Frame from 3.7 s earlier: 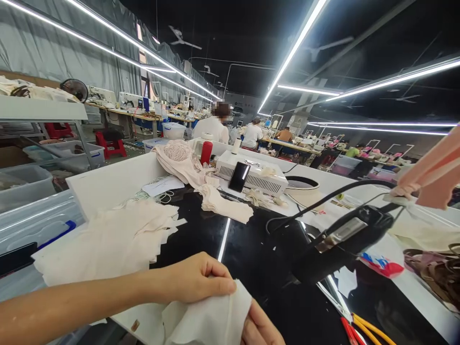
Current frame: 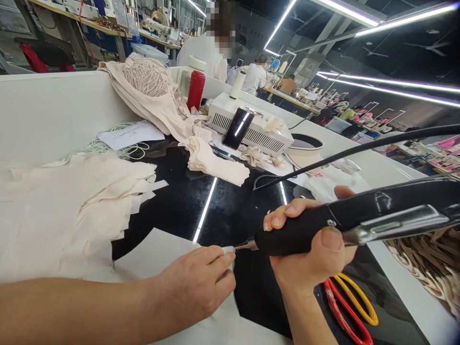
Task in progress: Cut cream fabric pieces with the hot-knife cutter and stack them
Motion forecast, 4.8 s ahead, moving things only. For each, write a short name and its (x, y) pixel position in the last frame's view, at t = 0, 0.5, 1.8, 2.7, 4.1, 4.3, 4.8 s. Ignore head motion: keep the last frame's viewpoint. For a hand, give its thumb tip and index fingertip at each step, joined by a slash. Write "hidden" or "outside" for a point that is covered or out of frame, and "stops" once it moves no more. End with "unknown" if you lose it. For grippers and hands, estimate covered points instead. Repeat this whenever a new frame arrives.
cream fabric piece: (164, 253) (162, 253) (162, 254) (170, 233) stops
black hot-knife cutter: (361, 218) (368, 220) (355, 219) (448, 276) (440, 280) (430, 278) (453, 300)
left hand: (222, 273)/(226, 275) (222, 274)/(227, 274) (223, 272)/(228, 271) (234, 276)/(237, 266) (236, 292)/(238, 272) (237, 291)/(238, 271) (230, 285)/(228, 274)
right hand: (320, 217)/(339, 189) (330, 216)/(350, 189) (311, 215)/(333, 188) (369, 262)/(403, 226) (361, 265)/(389, 230) (352, 263)/(384, 231) (365, 279)/(398, 244)

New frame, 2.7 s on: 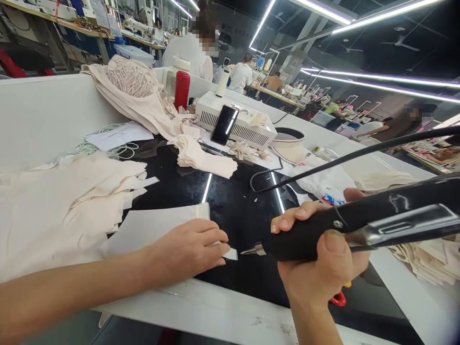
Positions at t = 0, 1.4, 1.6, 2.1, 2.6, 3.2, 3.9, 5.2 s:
cream fabric piece: (164, 225) (164, 225) (163, 226) (164, 225) (164, 226) (164, 226) (162, 226) (208, 240)
black hot-knife cutter: (370, 221) (365, 226) (359, 226) (373, 238) (357, 223) (351, 221) (351, 233) (352, 208)
left hand: (225, 258)/(228, 249) (228, 272)/(229, 255) (228, 271)/(229, 254) (222, 266)/(220, 258) (221, 265)/(216, 259) (222, 264)/(217, 261) (222, 263)/(216, 260) (202, 237)/(205, 242)
right hand: (320, 221)/(347, 192) (315, 224)/(337, 197) (309, 224)/(335, 198) (318, 235)/(345, 207) (307, 220)/(335, 192) (301, 216)/(331, 188) (309, 231)/(334, 199) (310, 205)/(331, 192)

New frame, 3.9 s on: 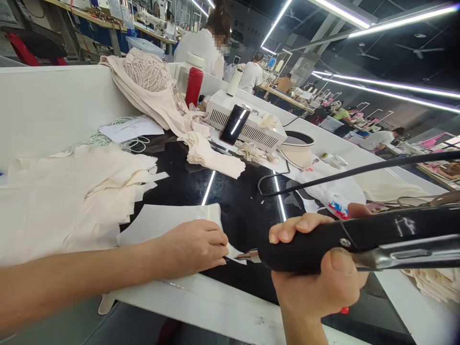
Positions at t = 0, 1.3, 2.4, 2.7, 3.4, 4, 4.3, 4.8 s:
cream fabric piece: (170, 219) (214, 237) (193, 260) (191, 259) (190, 260) (189, 261) (188, 260) (185, 259)
black hot-knife cutter: (374, 241) (370, 216) (333, 211) (332, 209) (334, 208) (340, 217) (338, 215) (333, 213)
left hand: (227, 260)/(222, 258) (209, 234)/(212, 239) (220, 255)/(231, 236) (215, 253)/(229, 233) (212, 252)/(230, 234) (214, 252)/(231, 236) (213, 251)/(232, 233) (210, 248)/(229, 231)
right hand: (330, 236)/(355, 206) (326, 210)/(347, 199) (298, 207)/(304, 204) (296, 205)/(301, 205) (300, 203)/(307, 202) (299, 213)/(311, 207) (298, 212)/(306, 208) (292, 210)/(304, 209)

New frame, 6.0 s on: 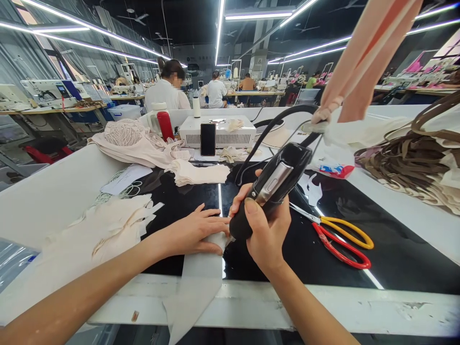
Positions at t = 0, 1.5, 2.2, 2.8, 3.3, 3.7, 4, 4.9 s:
cream fabric piece: (201, 273) (212, 246) (211, 256) (204, 260) stops
black hot-knife cutter: (272, 188) (272, 187) (299, 199) (297, 206) (254, 166) (248, 166) (246, 167) (266, 173)
left hand: (220, 257)/(231, 238) (208, 257)/(215, 258) (211, 230)/(222, 233) (206, 234)/(215, 236) (207, 237)/(218, 236) (207, 237)/(218, 235) (207, 237)/(218, 235) (211, 241)/(220, 242)
right hand: (243, 199)/(252, 192) (239, 198)/(253, 177) (259, 213)/(270, 190) (265, 214)/(277, 193) (228, 175)/(241, 164) (224, 175)/(236, 165) (223, 177)/(234, 166) (238, 183)/(251, 170)

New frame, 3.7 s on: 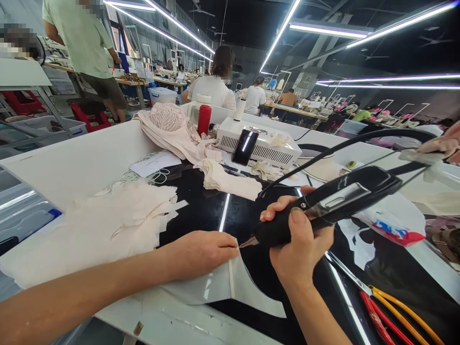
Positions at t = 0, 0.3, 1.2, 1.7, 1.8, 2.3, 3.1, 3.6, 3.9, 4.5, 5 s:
cream fabric piece: (219, 282) (219, 281) (221, 285) (223, 287) (222, 288) (222, 289) (198, 260) (199, 260) (199, 259) (199, 258) (219, 277)
black hot-knife cutter: (329, 204) (324, 204) (366, 227) (355, 229) (352, 230) (370, 244) outside outside (417, 271) (388, 254) (420, 264)
left hand: (226, 255)/(238, 257) (225, 254)/(238, 257) (232, 263)/(241, 267) (226, 270)/(238, 275) (226, 271)/(239, 276) (223, 270)/(240, 279) (247, 295)/(255, 296) (237, 290)/(249, 296) (236, 294)/(250, 296) (238, 290)/(251, 292) (239, 270)/(241, 273)
right hand: (289, 204)/(302, 193) (286, 205)/(299, 195) (316, 225)/(328, 209) (306, 229)/(319, 210) (303, 229)/(316, 209) (312, 243)/(327, 221) (374, 291)/(387, 259) (369, 282)/(382, 252) (342, 264)/(352, 236) (323, 247)/(340, 229) (346, 255)/(360, 230)

